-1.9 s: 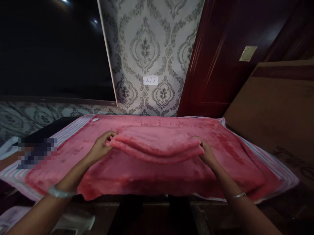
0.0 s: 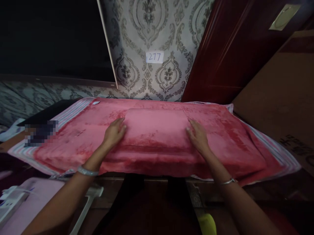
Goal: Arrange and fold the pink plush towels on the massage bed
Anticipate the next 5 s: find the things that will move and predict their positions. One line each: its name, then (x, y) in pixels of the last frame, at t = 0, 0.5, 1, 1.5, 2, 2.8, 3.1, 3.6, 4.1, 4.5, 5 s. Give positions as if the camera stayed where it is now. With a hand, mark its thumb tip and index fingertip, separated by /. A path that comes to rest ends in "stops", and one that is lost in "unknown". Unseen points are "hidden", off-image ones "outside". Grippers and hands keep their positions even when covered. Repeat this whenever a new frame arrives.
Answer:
left hand: (127, 126)/(126, 119) (144, 138)/(140, 126) (144, 135)/(140, 126) (154, 150)/(156, 136) (153, 150)/(155, 136) (141, 125)/(138, 117) (140, 125)/(138, 118) (140, 109)/(138, 106) (140, 112)/(138, 111) (140, 112)/(138, 111) (141, 110)/(138, 107)
right hand: (185, 128)/(186, 120) (169, 139)/(170, 130) (169, 138)/(170, 129) (158, 149)/(156, 137) (158, 149)/(156, 137) (169, 123)/(170, 117) (170, 123)/(171, 117) (167, 110)/(169, 109) (167, 113)/(169, 113) (168, 113)/(169, 113) (167, 110)/(168, 107)

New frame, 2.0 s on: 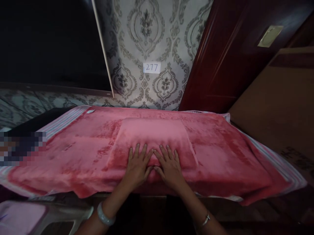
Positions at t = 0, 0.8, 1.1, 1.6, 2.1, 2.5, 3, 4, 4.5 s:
left hand: (151, 166)/(153, 150) (138, 137)/(135, 129) (137, 137)/(135, 129) (137, 120)/(135, 117) (137, 123)/(135, 121) (138, 123)/(135, 121) (139, 121)/(135, 118) (151, 130)/(150, 123) (154, 151)/(152, 140)
right hand: (156, 165)/(154, 151) (168, 134)/(169, 128) (168, 135)/(169, 128) (166, 120)/(167, 119) (166, 124)/(167, 124) (166, 123)/(167, 123) (165, 121)/(166, 118) (156, 128)/(155, 123) (157, 147)/(156, 139)

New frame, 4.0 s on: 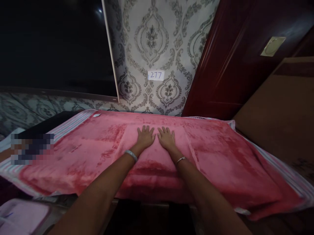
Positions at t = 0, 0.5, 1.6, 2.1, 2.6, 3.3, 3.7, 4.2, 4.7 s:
folded pink plush towel: (155, 148) (155, 148) (155, 148) (155, 148) (155, 148) (151, 143) (151, 144) (149, 143) (146, 144)
left hand: (154, 134)/(153, 128) (157, 155)/(155, 144) (122, 149)/(119, 141) unknown
right hand: (159, 133)/(158, 128) (159, 152)/(159, 143) (188, 154)/(190, 147) (187, 151)/(190, 140) (192, 150)/(190, 142) (190, 151)/(187, 143) (190, 145)/(188, 137) (186, 135)/(182, 128) (178, 133)/(176, 131)

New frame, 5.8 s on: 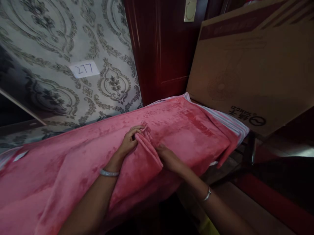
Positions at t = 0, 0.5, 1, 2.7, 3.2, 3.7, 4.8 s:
folded pink plush towel: (101, 167) (104, 165) (108, 177) stops
left hand: (142, 136)/(142, 135) (141, 136)/(143, 124) (152, 143)/(151, 131) (101, 159)/(93, 152) (101, 159)/(93, 152) (91, 186)/(85, 170) (67, 204)/(69, 189)
right hand: (154, 158)/(150, 162) (161, 161)/(156, 167) (162, 152)/(155, 146) (144, 143)/(142, 143) (144, 142)/(142, 140) (149, 161)/(148, 149) (151, 161)/(149, 149)

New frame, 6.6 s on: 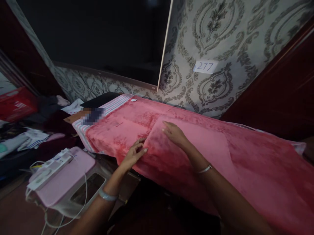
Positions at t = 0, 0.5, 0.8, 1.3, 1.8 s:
left hand: (149, 149)/(149, 151) (148, 149)/(150, 149) (147, 150)/(149, 151) (147, 152)/(149, 152) (154, 148)/(156, 144)
right hand: (161, 130)/(160, 123) (159, 120)/(159, 117) (159, 121)/(159, 118) (159, 121)/(160, 118) (156, 128)/(155, 121)

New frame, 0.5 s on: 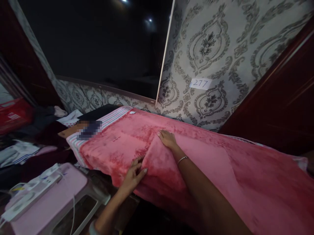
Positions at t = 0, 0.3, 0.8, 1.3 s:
folded pink plush towel: (192, 163) (192, 163) (192, 163) (198, 170)
left hand: (148, 169)/(150, 167) (147, 170)/(149, 170) (147, 171)/(149, 171) (154, 167)/(156, 162)
right hand: (159, 134)/(158, 131) (159, 135)/(159, 132) (159, 135)/(159, 131) (156, 143)/(155, 136)

